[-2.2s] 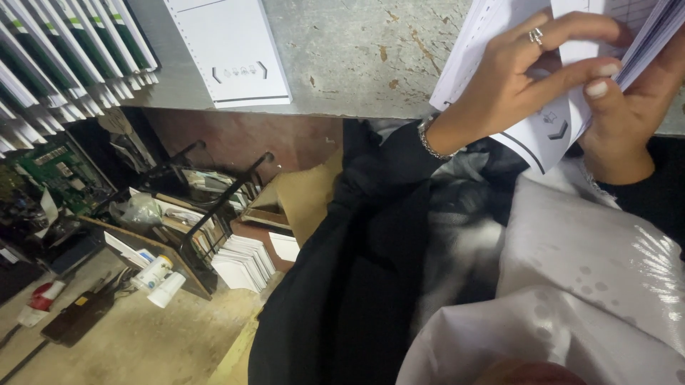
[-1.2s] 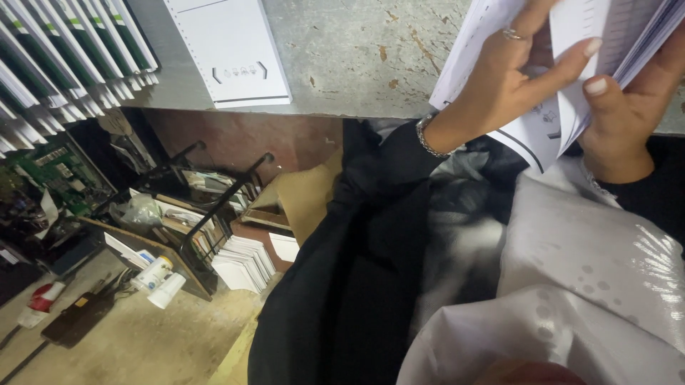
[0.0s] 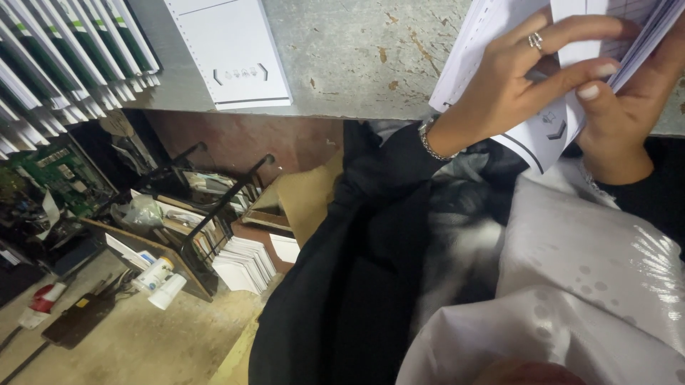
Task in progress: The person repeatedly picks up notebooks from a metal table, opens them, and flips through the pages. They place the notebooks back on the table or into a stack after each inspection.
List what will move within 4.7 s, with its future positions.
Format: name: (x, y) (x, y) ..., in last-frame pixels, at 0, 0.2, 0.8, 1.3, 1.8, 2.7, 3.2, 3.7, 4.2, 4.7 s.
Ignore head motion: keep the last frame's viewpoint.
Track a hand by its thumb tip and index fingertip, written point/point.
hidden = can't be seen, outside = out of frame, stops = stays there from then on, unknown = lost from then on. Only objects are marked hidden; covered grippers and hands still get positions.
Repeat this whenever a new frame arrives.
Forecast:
left hand: (606, 71)/(619, 30) (608, 74)/(618, 33) (592, 60)/outside (609, 76)/(618, 34) (592, 59)/outside (605, 70)/(611, 8) (611, 81)/(616, 33) (603, 77)/(612, 33) (601, 76)/(611, 35) (603, 70)/(616, 26)
right hand: (589, 83)/(676, 4) (591, 81)/(673, 5) (588, 87)/(676, 2) (584, 88)/(666, 7) (585, 90)/outside (583, 85)/(678, 1) (580, 96)/outside (579, 89)/outside (578, 91)/outside (589, 87)/outside

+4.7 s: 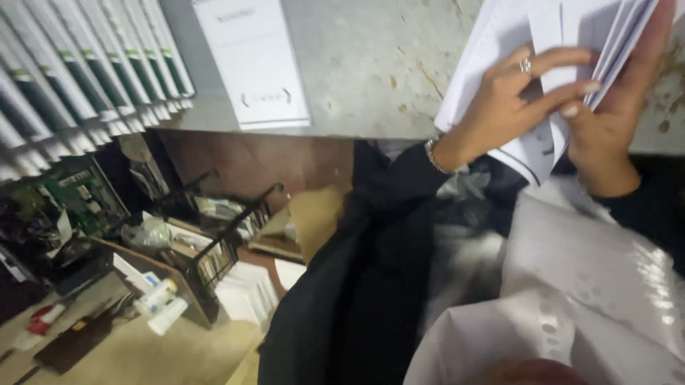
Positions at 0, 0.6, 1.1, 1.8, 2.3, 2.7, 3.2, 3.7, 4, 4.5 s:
white notebook page bundle with printed title page: (554, 83) (562, 102) (555, 114) (553, 101) (556, 89) stops
left hand: (581, 92)/(587, 56) (586, 90)/(598, 61) (581, 98)/(591, 59) (569, 91)/(574, 16) (593, 95)/(599, 52) (589, 90)/(600, 48) (578, 81)/outside (592, 95)/(597, 52) (591, 93)/(598, 52) (572, 76)/(567, 1)
right hand: (569, 104)/(665, 13) (570, 114)/(671, 27) (553, 134)/(652, 51) (558, 120)/(658, 36) (565, 114)/(660, 20) (575, 104)/(666, 14) (578, 112)/(667, 16) (572, 113)/(658, 14) (574, 113)/(665, 14) (581, 119)/(660, 14)

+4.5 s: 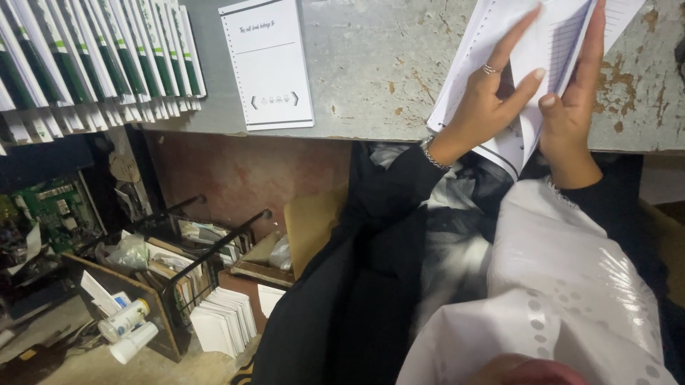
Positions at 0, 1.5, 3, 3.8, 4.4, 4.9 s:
left hand: (541, 74)/(533, 14) (550, 80)/(558, 58) (553, 86)/(556, 58) (550, 85)/(556, 54) (555, 89)/(556, 59) (551, 85)/(556, 57)
right hand: (550, 97)/(599, 14) (561, 99)/(598, 16) (567, 98)/(593, 18) (570, 95)/(595, 20) (573, 101)/(591, 21) (575, 99)/(593, 22)

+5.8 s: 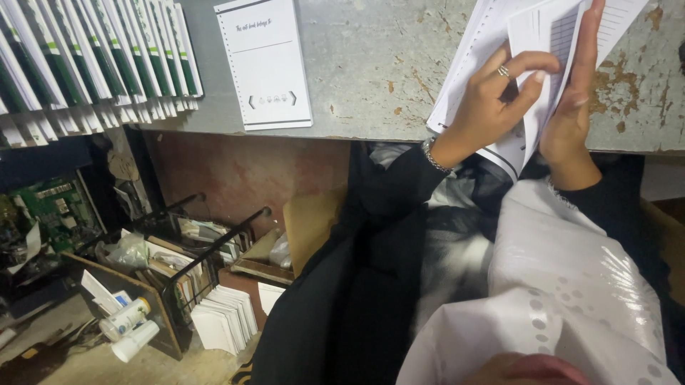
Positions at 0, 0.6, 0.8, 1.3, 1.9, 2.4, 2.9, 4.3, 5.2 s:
left hand: (540, 75)/(556, 67) (554, 85)/(556, 66) (554, 84)/(558, 65) (546, 77)/(539, 16) (545, 78)/(556, 59) (552, 84)/(556, 61) (550, 83)/(556, 62) (534, 72)/(555, 60) (550, 85)/(551, 52)

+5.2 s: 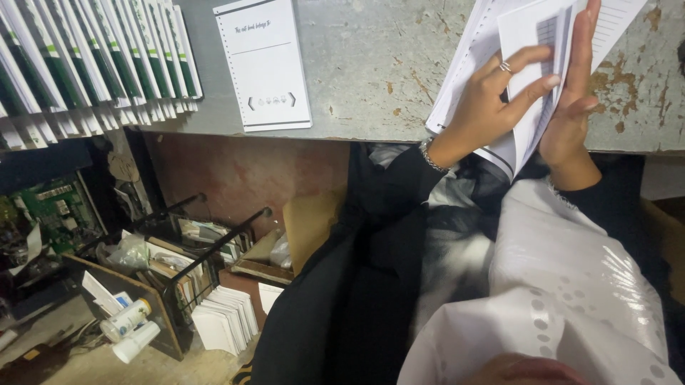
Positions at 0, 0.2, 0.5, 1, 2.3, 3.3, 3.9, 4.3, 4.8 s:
left hand: (550, 86)/(551, 53) (540, 77)/(539, 24) (553, 89)/(557, 66) (551, 84)/(555, 64) (550, 84)/(551, 70) (552, 88)/(556, 67) (548, 84)/(554, 67) (540, 81)/(556, 57) (537, 81)/(552, 60)

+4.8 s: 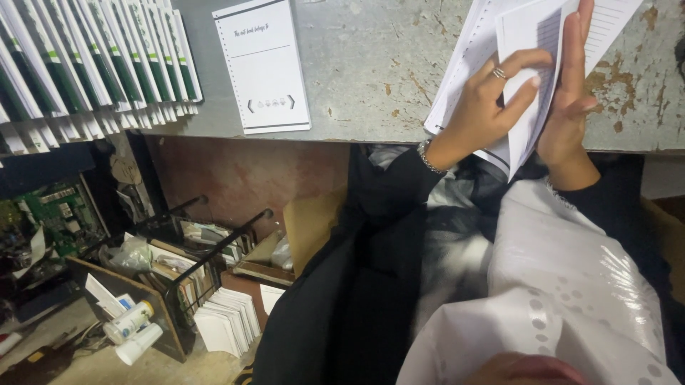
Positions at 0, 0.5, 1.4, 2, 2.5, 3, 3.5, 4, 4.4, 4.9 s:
white notebook page bundle with printed title page: (523, 78) (522, 80) (521, 80) (521, 81) (520, 79) (518, 79) (519, 81) (532, 100) (416, 121) (385, 76)
left hand: (534, 81)/(549, 59) (549, 87)/(553, 66) (544, 85)/(549, 66) (544, 86)/(549, 67) (537, 81)/(540, 66) (531, 75)/(534, 68) (535, 79)/(540, 70) (498, 89)/(504, 53) (372, 135)/(358, 102) (346, 89)/(331, 64)
right hand: (589, 104)/(577, 15) (592, 110)/(574, 19) (598, 108)/(576, 18) (601, 107)/(575, 18) (584, 86)/(584, 13) (542, 82)/(595, 14) (553, 77)/(585, 18) (548, 122)/(577, 71) (445, 137)/(461, 100) (508, 176)/(476, 157)

